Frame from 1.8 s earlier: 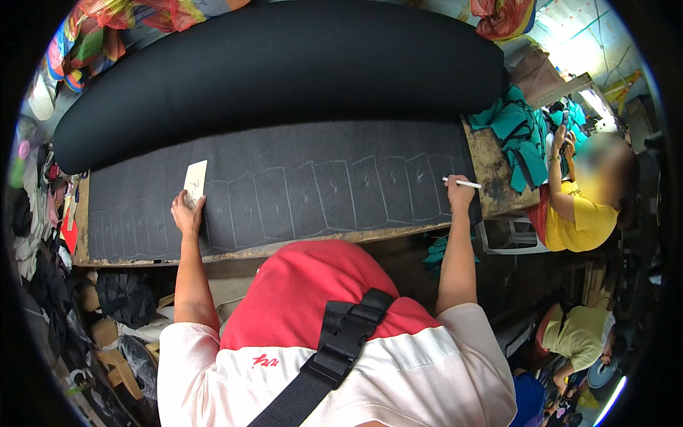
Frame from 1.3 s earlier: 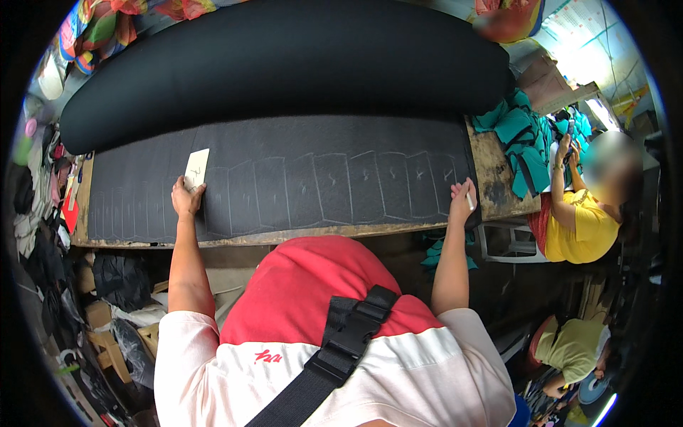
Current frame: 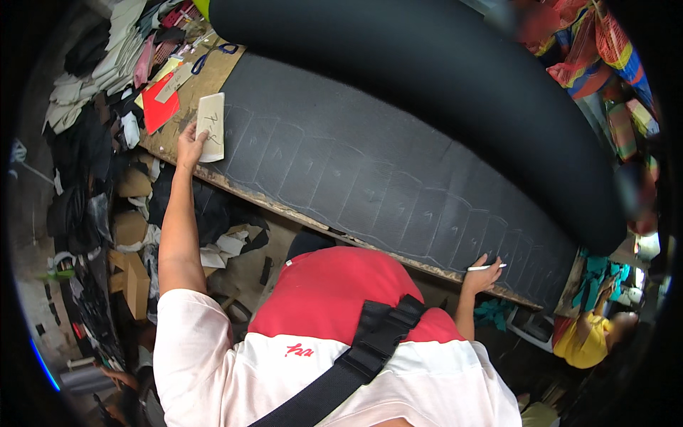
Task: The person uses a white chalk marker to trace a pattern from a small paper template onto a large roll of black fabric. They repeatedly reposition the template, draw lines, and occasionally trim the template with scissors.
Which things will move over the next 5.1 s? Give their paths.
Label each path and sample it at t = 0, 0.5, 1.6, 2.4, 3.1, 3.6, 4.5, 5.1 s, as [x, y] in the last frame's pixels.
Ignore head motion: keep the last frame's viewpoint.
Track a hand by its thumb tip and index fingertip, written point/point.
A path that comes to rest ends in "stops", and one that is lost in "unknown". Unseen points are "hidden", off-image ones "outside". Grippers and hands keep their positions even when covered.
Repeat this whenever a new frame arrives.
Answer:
white chalk marker: [487, 267] [429, 220] [451, 273] [431, 303] [449, 51] [371, 57] [238, 125] [230, 117]
cream paper template marked 7-8: [211, 127] [290, 136] [231, 129] [202, 165] [208, 167] [197, 139] [225, 122] [222, 122]
large roll of black fabric: [411, 115] [411, 115] [405, 133] [370, 175] [391, 120] [376, 101] [401, 104] [401, 104]
left hand: [206, 133]/[203, 123] [282, 137]/[285, 130] [226, 125]/[222, 130] [198, 162]/[195, 165] [203, 167]/[199, 170] [192, 138]/[190, 147] [211, 131]/[213, 123] [216, 135]/[215, 122]
right hand: [485, 255]/[499, 258] [429, 203]/[430, 195] [448, 258]/[451, 274] [432, 288]/[441, 296] [426, 33]/[462, 34] [359, 31]/[368, 33] [226, 126]/[239, 110] [227, 111]/[238, 101]

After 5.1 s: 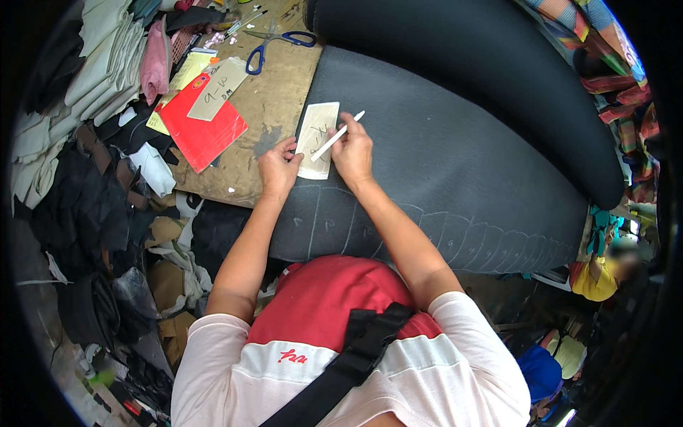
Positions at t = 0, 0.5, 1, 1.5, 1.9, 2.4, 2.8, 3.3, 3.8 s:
white chalk marker: [337, 136] [362, 181] [364, 145] [411, 141] [428, 150] [430, 155] [446, 149] [461, 175] [464, 172]
cream paper template marked 7-8: [317, 141] [363, 175] stops
left hand: [300, 157]/[291, 139] [334, 139]/[336, 124] [359, 146]/[352, 124] [405, 140]/[405, 132] [418, 132]/[421, 127] [415, 129]/[416, 133] [430, 122]/[427, 123] [441, 130]/[441, 131] [434, 137]/[433, 131]
right hand: [333, 128]/[344, 114] [340, 165]/[350, 142] [361, 171]/[365, 150] [406, 162]/[403, 151] [429, 166]/[430, 154] [431, 161]/[434, 146] [445, 155]/[457, 135] [458, 150]/[447, 129] [458, 132]/[453, 130]

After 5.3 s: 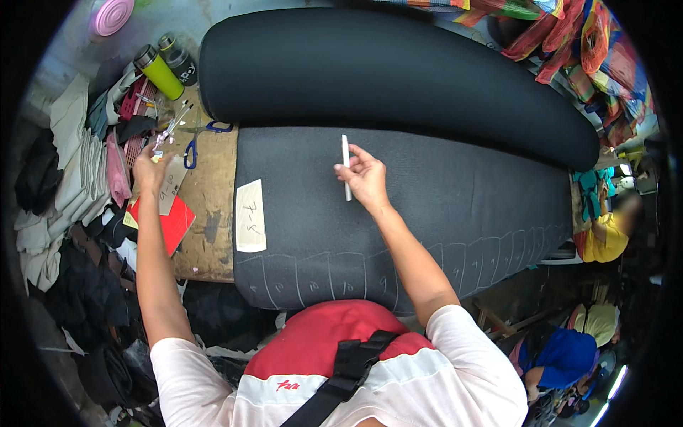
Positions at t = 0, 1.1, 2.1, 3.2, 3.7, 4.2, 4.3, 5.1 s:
white chalk marker: [346, 168] [332, 185] [343, 196] [348, 203] [338, 192] [323, 138] [316, 135] [274, 115]
left hand: [168, 150]/[157, 147] [302, 153]/[310, 144] [315, 156]/[323, 150] [322, 160]/[331, 154] [336, 166]/[338, 151] [298, 147]/[302, 135] [301, 136]/[309, 130] [232, 71]/[280, 57]
right hand: [339, 165]/[344, 150] [332, 183]/[316, 174] [345, 185]/[322, 190] [349, 188]/[329, 199] [333, 196]/[326, 192] [317, 165]/[324, 159] [310, 158]/[315, 150] [334, 166]/[324, 157]

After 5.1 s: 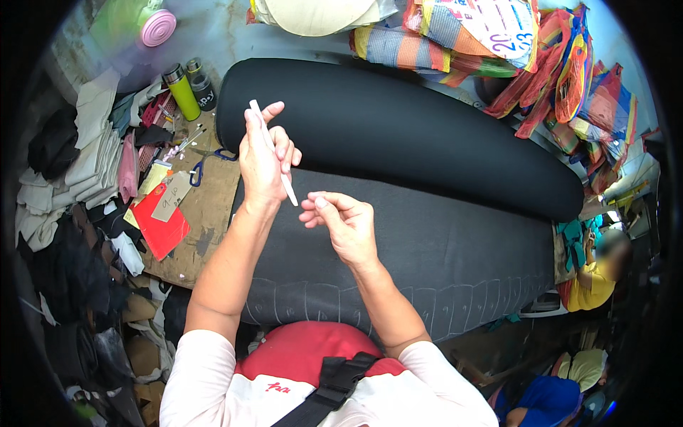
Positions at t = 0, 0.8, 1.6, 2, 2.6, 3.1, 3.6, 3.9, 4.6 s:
white chalk marker: [273, 152] [282, 157] [283, 164] [294, 168] [295, 168] [313, 184] [341, 186] [336, 190] [334, 209]
left hand: [247, 112]/[285, 106] [264, 108]/[296, 117] [272, 113]/[285, 134] [287, 115]/[296, 140] [285, 115]/[298, 137] [325, 137]/[330, 158] [305, 156]/[323, 157] [323, 170]/[328, 169] [317, 200]/[316, 197]
right hand: [314, 199]/[308, 192] [297, 212]/[298, 207] [296, 216]/[298, 213] [305, 225]/[309, 223] [311, 220]/[311, 219] [318, 203]/[307, 187] [335, 185]/[338, 172] [329, 190]/[336, 168] [328, 199]/[326, 197]

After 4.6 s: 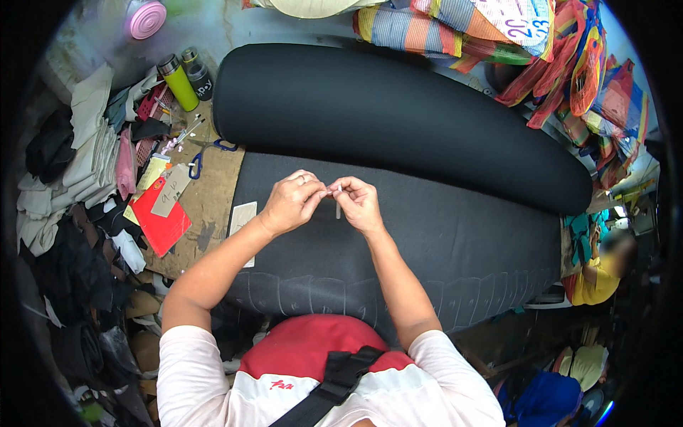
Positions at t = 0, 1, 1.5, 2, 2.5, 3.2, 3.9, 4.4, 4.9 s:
white chalk marker: [338, 201] [334, 203] [301, 206] [308, 193] [312, 194] [317, 195] [312, 218] [293, 230] [287, 231]
thin white paper wrapper strip: hidden hidden hidden hidden hidden [297, 174] [291, 183] [276, 194] [268, 197]
left hand: [321, 192]/[320, 189] [206, 152]/[198, 154] [278, 169]/[293, 159] [292, 172]/[300, 162] [295, 166]/[299, 160] [291, 168]/[295, 169] [277, 187]/[282, 187] [254, 201]/[258, 200] [242, 205]/[245, 204]
right hand: [333, 190]/[330, 188] [323, 207]/[333, 190] [300, 215]/[296, 197] [308, 216]/[309, 198] [314, 207]/[319, 193] [319, 206]/[319, 194] [308, 199]/[302, 196] [291, 196]/[287, 197] [285, 190]/[283, 198]

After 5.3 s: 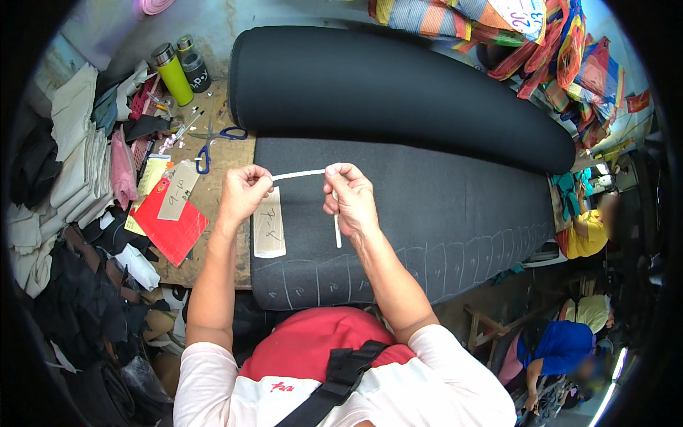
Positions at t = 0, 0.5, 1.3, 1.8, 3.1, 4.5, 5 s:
white chalk marker: [336, 209] [330, 200] [341, 187] [313, 169] [293, 196] [333, 219] [311, 183]
cream paper template marked 7-8: [269, 223] [269, 223] [269, 223] [267, 221] [270, 222] [303, 219] [297, 218]
left hand: [268, 177]/[271, 180] [253, 169]/[256, 173] [211, 160]/[194, 147] [289, 246]/[288, 222] [273, 226]/[278, 202] [297, 240]/[292, 210] [291, 243]/[288, 205]
right hand: [332, 164]/[327, 170] [327, 159]/[319, 163] [331, 189]/[342, 169] [305, 181]/[297, 186] [286, 194]/[288, 192] [317, 223]/[322, 209] [297, 183]/[298, 182]

